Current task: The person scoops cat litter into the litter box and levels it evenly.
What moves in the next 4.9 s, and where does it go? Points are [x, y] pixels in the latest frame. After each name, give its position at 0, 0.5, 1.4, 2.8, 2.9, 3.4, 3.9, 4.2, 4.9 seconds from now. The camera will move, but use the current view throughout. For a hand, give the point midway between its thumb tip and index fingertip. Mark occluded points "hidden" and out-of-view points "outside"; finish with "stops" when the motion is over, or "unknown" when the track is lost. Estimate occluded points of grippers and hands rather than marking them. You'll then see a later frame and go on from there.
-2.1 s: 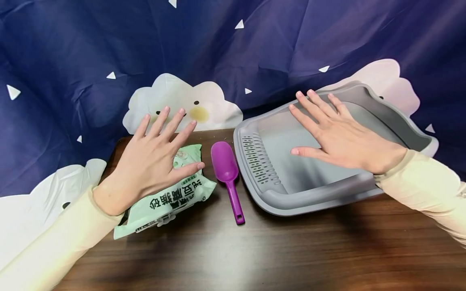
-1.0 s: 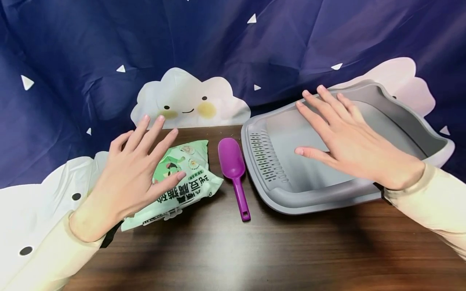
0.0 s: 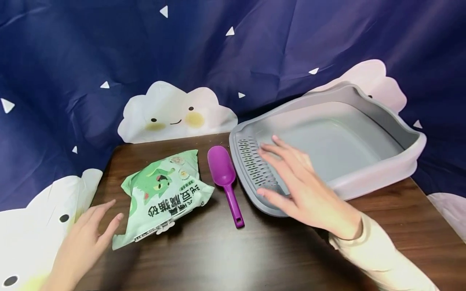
green cat litter bag: [163, 192] [163, 192] [164, 189] [163, 188] [163, 188] [165, 181] [169, 174] stops
white bag clip: [164, 226] [164, 226] [164, 226] [175, 224] [176, 224] [180, 215] [182, 205] stops
left hand: [124, 208] [127, 240] [145, 238] [158, 237] [159, 236] [165, 225] [167, 215] stops
right hand: [265, 172] [224, 204] [192, 229] [177, 226] [179, 227] [186, 217] [189, 207] stops

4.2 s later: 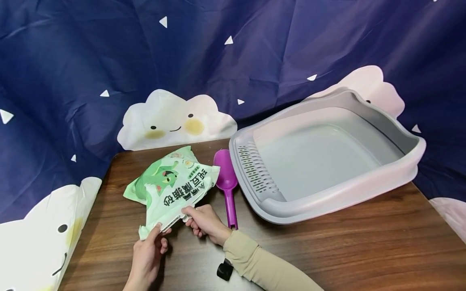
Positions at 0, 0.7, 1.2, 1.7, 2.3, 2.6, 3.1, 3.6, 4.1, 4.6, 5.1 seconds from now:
white bag clip: [183, 214] [183, 214] [183, 215] [184, 214] [184, 214] [185, 214] [185, 215] [187, 216] [190, 214] [194, 219] [203, 219]
left hand: [167, 223] [167, 226] [165, 232] [167, 233] [155, 226] [159, 230] [163, 237] [166, 230] [171, 224] [175, 216] [178, 212]
right hand: [189, 218] [190, 218] [190, 217] [190, 217] [192, 218] [193, 218] [193, 220] [194, 221] [198, 222] [204, 229] [212, 229]

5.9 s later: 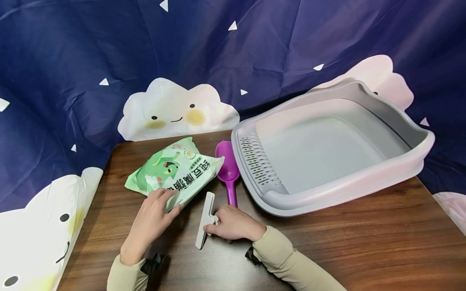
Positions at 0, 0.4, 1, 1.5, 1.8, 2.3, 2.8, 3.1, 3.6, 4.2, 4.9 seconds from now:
right hand: [217, 231] [214, 224] [215, 227] [215, 221] [214, 219] [214, 220] [214, 219] [213, 215] [210, 200] [207, 197] [212, 203]

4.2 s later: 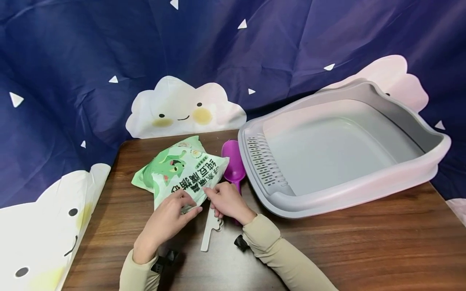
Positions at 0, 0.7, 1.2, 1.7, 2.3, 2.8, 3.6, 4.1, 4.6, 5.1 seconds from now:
left hand: [204, 209] [197, 202] [198, 202] [195, 197] [190, 180] [182, 166] [176, 160] [179, 161] stops
right hand: [213, 196] [218, 203] [218, 202] [218, 201] [220, 198] [220, 202] [224, 203] [225, 204] [229, 202] [234, 197]

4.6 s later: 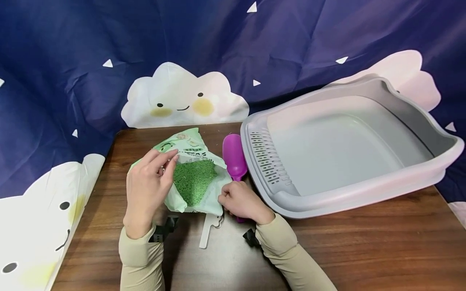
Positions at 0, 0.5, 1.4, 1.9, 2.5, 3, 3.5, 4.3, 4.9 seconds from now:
purple plastic scoop: [236, 169] [236, 169] [236, 169] [231, 164] [226, 151] [236, 146] [246, 158] [230, 194] [224, 197]
right hand: [230, 200] [235, 195] [241, 193] [238, 182] [239, 173] [254, 173] [275, 182] [264, 206] [256, 211]

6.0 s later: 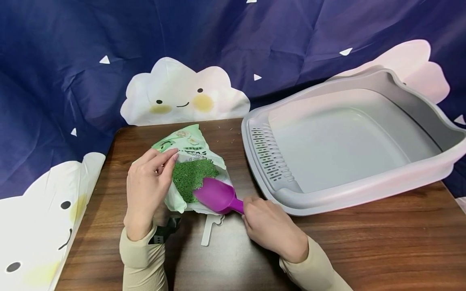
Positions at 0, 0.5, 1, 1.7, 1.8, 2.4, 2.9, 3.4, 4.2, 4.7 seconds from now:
purple plastic scoop: [224, 199] [220, 195] [213, 192] [206, 186] [206, 186] [206, 186] [205, 185] [206, 185] [218, 187] [229, 187]
right hand: [253, 216] [247, 212] [237, 208] [226, 199] [225, 197] [227, 197] [225, 197] [229, 195] [249, 201] [264, 203]

